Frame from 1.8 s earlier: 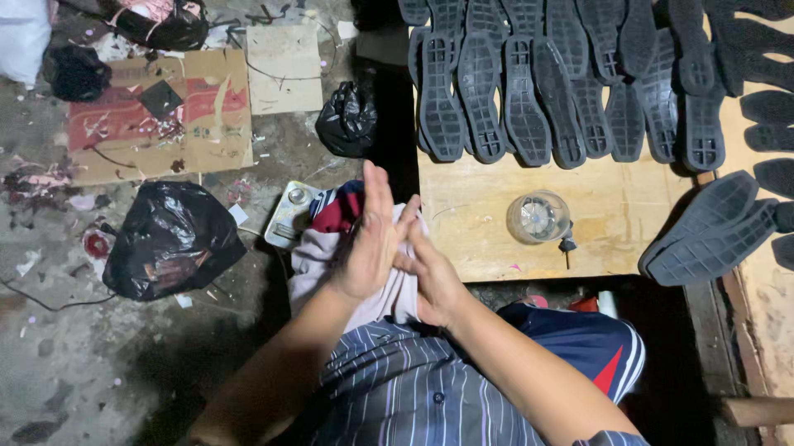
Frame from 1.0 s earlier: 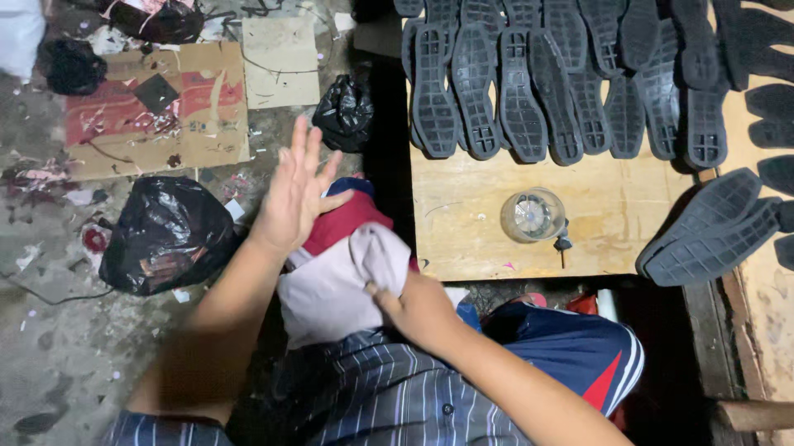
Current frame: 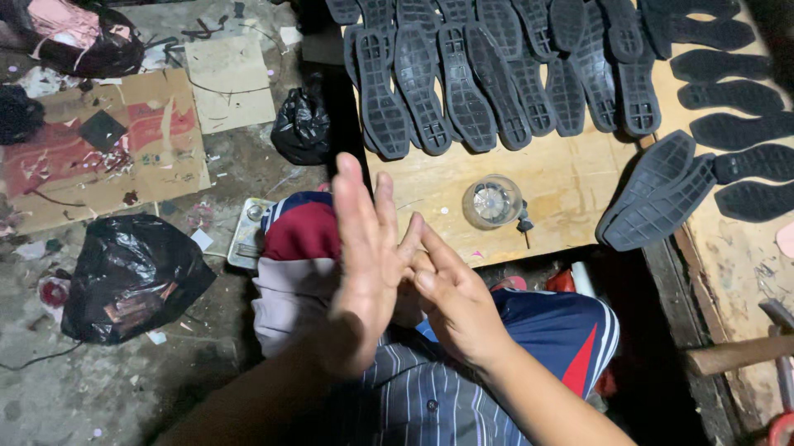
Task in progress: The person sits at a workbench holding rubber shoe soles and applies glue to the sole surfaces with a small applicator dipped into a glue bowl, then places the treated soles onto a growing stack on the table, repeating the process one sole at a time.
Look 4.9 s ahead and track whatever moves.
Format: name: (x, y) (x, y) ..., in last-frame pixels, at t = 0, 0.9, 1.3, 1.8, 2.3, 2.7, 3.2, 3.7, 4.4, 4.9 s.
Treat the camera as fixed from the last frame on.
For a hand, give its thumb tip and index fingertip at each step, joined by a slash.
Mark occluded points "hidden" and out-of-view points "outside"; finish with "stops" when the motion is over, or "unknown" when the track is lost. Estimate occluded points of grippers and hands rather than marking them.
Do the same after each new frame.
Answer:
black rubber shoe sole: (666, 207) (666, 207) (662, 207) (687, 173) (402, 241) (395, 236) (411, 247) (459, 261) (457, 265) (446, 263)
small glue applicator: (525, 225) (525, 225) (525, 225) (525, 225) (520, 220) (523, 204) (491, 207) (504, 217) (511, 230) (519, 230)
left hand: (337, 328)/(340, 183) (400, 261)/(406, 199) (389, 259)/(405, 243) (423, 254)/(443, 233) (355, 224)/(395, 235) (361, 231)/(394, 224) (369, 251)/(403, 214) (403, 276)/(449, 232) (396, 286)/(446, 241) (371, 272)/(439, 235)
right hand: (427, 284)/(413, 237) (539, 228)/(550, 225) (627, 228)/(648, 233) (633, 247)/(633, 209) (516, 228)/(530, 218) (520, 215)/(529, 209) (493, 218)/(496, 202) (501, 243)/(509, 222) (507, 245)/(516, 229) (513, 247)/(520, 230)

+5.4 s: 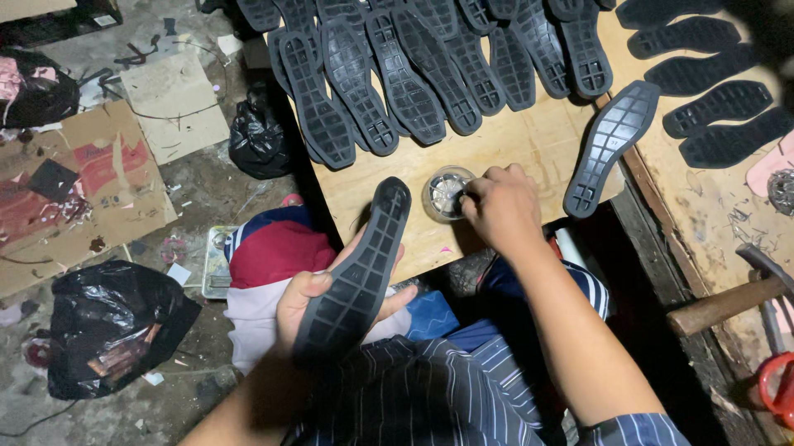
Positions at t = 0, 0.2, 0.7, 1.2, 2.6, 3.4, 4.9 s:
black rubber shoe sole: (362, 270) (363, 272) (384, 268) (402, 252) (390, 220) (427, 199) (436, 233)
small glue applicator: (462, 198) (466, 193) (460, 227) (460, 235) (456, 232) (416, 294) (445, 228)
left hand: (326, 282)/(379, 225) (322, 285)/(379, 220) (330, 289)/(410, 220) (352, 257)/(424, 199) (343, 223)/(406, 170) (389, 193)/(444, 140) (384, 191)/(457, 177)
right hand: (466, 203)/(470, 193) (470, 192)/(476, 182) (470, 240)/(470, 221) (465, 261)/(463, 242) (470, 243)/(466, 226) (438, 301)/(437, 278) (437, 267)/(442, 248)

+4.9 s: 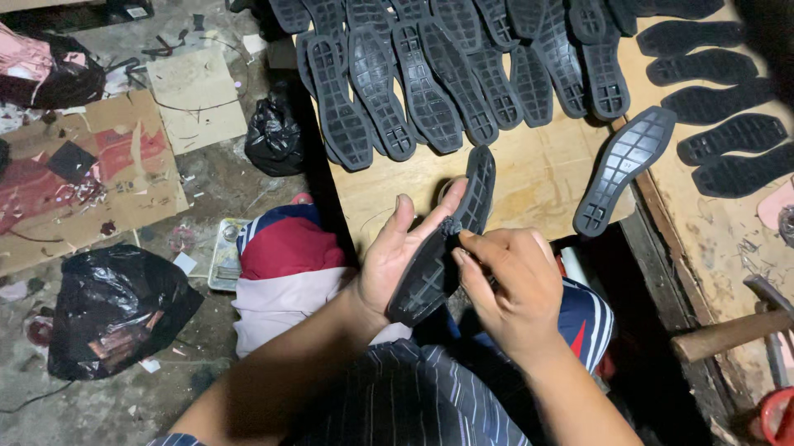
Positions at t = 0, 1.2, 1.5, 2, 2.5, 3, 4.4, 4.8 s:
black rubber shoe sole: (447, 240) (412, 263) (431, 244) (432, 199) (417, 186) (426, 224) (382, 290) (380, 294)
small glue applicator: (457, 235) (488, 211) (478, 212) (402, 271) (439, 255) (435, 261) (456, 238) (454, 239)
left hand: (399, 195)/(471, 186) (387, 249)/(451, 220) (402, 232)/(457, 196) (390, 166)/(441, 144) (356, 151)/(420, 126) (385, 188)/(447, 164) (348, 270)/(422, 238) (351, 283)/(420, 248)
right hand: (447, 273)/(454, 254) (486, 236)/(490, 214) (474, 236)/(477, 214) (414, 298)/(412, 272) (444, 291)/(445, 269) (444, 266)/(444, 243) (464, 260)/(466, 242) (470, 249)/(473, 233)

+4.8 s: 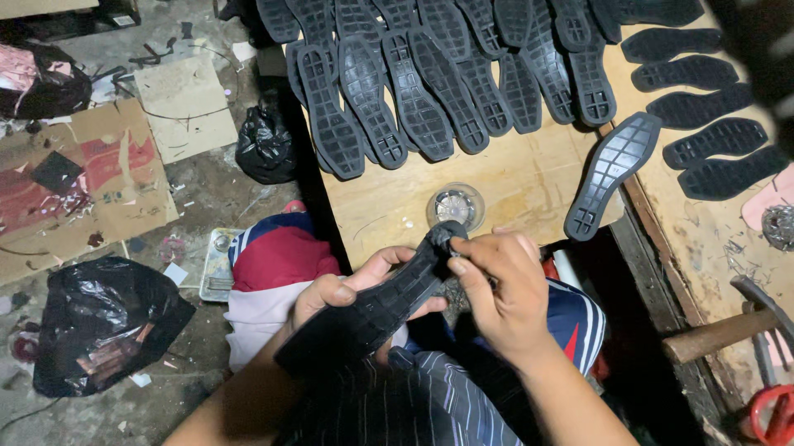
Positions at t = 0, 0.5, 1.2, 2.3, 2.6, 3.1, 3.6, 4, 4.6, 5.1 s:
black rubber shoe sole: (375, 304) (364, 294) (334, 280) (364, 292) (368, 287) (380, 267) (407, 255) (415, 226) (413, 214) (409, 228)
small glue applicator: (448, 247) (464, 246) (455, 213) (455, 253) (453, 252) (412, 304) (455, 267) (411, 313) (404, 302) (476, 242)
left hand: (346, 293)/(414, 256) (324, 280)/(392, 247) (280, 268)/(355, 224) (326, 295)/(398, 229) (333, 284)/(403, 221) (355, 255)/(412, 199) (382, 232)/(441, 191) (388, 206)/(440, 159) (393, 192)/(425, 147) (378, 199)/(428, 166)
right hand: (464, 256)/(466, 240) (476, 264)/(475, 245) (459, 222)/(456, 206) (469, 264)/(467, 247) (460, 275)/(459, 254) (436, 317)/(433, 294) (458, 286)/(457, 265) (436, 330)/(435, 307) (427, 326)/(422, 301) (488, 259)/(486, 239)

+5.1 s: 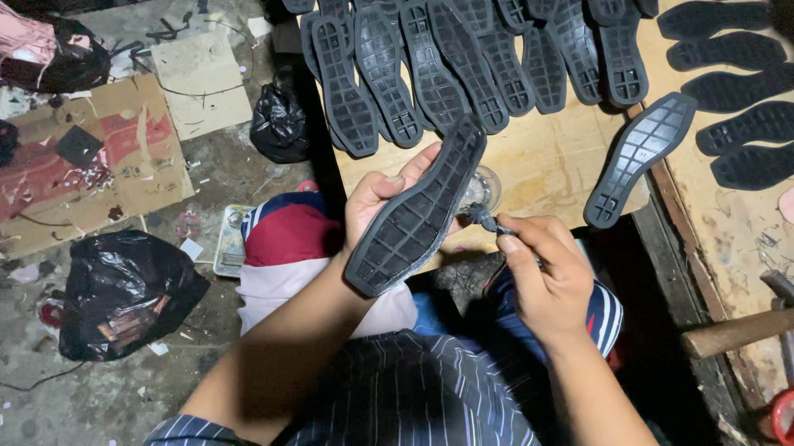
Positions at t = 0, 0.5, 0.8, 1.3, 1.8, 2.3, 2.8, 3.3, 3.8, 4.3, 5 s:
black rubber shoe sole: (422, 208) (422, 195) (420, 200) (437, 226) (417, 260) (400, 259) (425, 235) (432, 221) (424, 248) (434, 252) (466, 181)
small glue applicator: (490, 224) (431, 267) (415, 283) (404, 273) (472, 213) (510, 205) (464, 226) (455, 229) (516, 184) stops
left hand: (391, 177)/(443, 145) (399, 168)/(425, 129) (406, 172)/(424, 136) (403, 180)/(454, 154) (390, 238)/(456, 194) (352, 254)/(435, 189) (383, 201)/(456, 161) (401, 175)/(460, 146) (373, 193)/(451, 178) (388, 198)/(463, 191) (409, 210)/(407, 157)
right hand: (502, 242)/(501, 222) (437, 299)/(438, 276) (431, 315)/(428, 288) (424, 297)/(423, 271) (480, 242)/(481, 219) (519, 225)/(519, 206) (464, 244)/(465, 226) (466, 251)/(462, 232) (517, 201)/(525, 186) (529, 222)/(512, 190) (483, 268)/(490, 208)

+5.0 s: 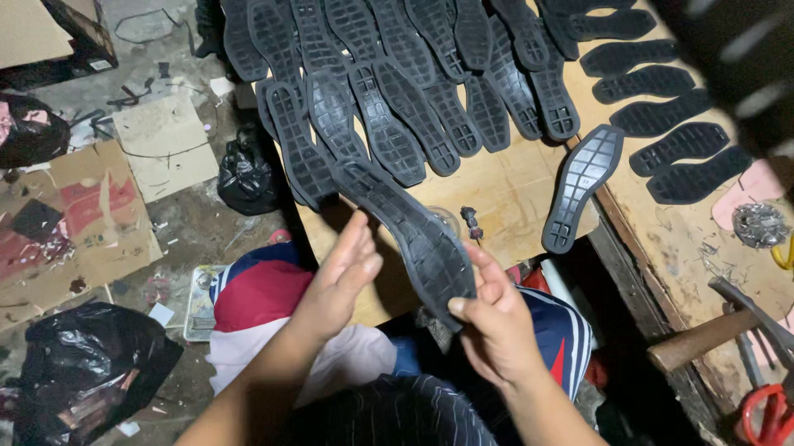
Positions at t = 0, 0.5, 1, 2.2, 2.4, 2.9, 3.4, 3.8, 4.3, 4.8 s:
black rubber shoe sole: (416, 235) (468, 79) (455, 106) stops
black rubber shoe sole: (579, 186) (579, 186) (579, 186) (348, 355) (337, 346) (337, 346) (344, 336) (369, 338) (374, 341) (356, 334)
small glue applicator: (474, 229) (474, 229) (474, 229) (474, 229) (472, 222) (436, 232) (440, 230) (421, 265) (424, 272) (420, 290)
left hand: (374, 258)/(368, 206) (282, 255)/(261, 231) (281, 248)/(259, 228) (346, 316)/(405, 302) (337, 313)/(376, 281) (331, 326)/(365, 279) (329, 325)/(366, 268) (353, 340)/(399, 271) (355, 357)/(399, 276) (328, 345)/(382, 268)
right hand: (451, 308)/(453, 246) (487, 116)/(492, 82) (490, 163)/(499, 150) (475, 252)/(476, 232) (467, 229)/(481, 218) (442, 247)/(442, 231) (445, 229)/(450, 218) (429, 285)/(429, 259) (428, 282)/(435, 259) (433, 297)/(434, 276)

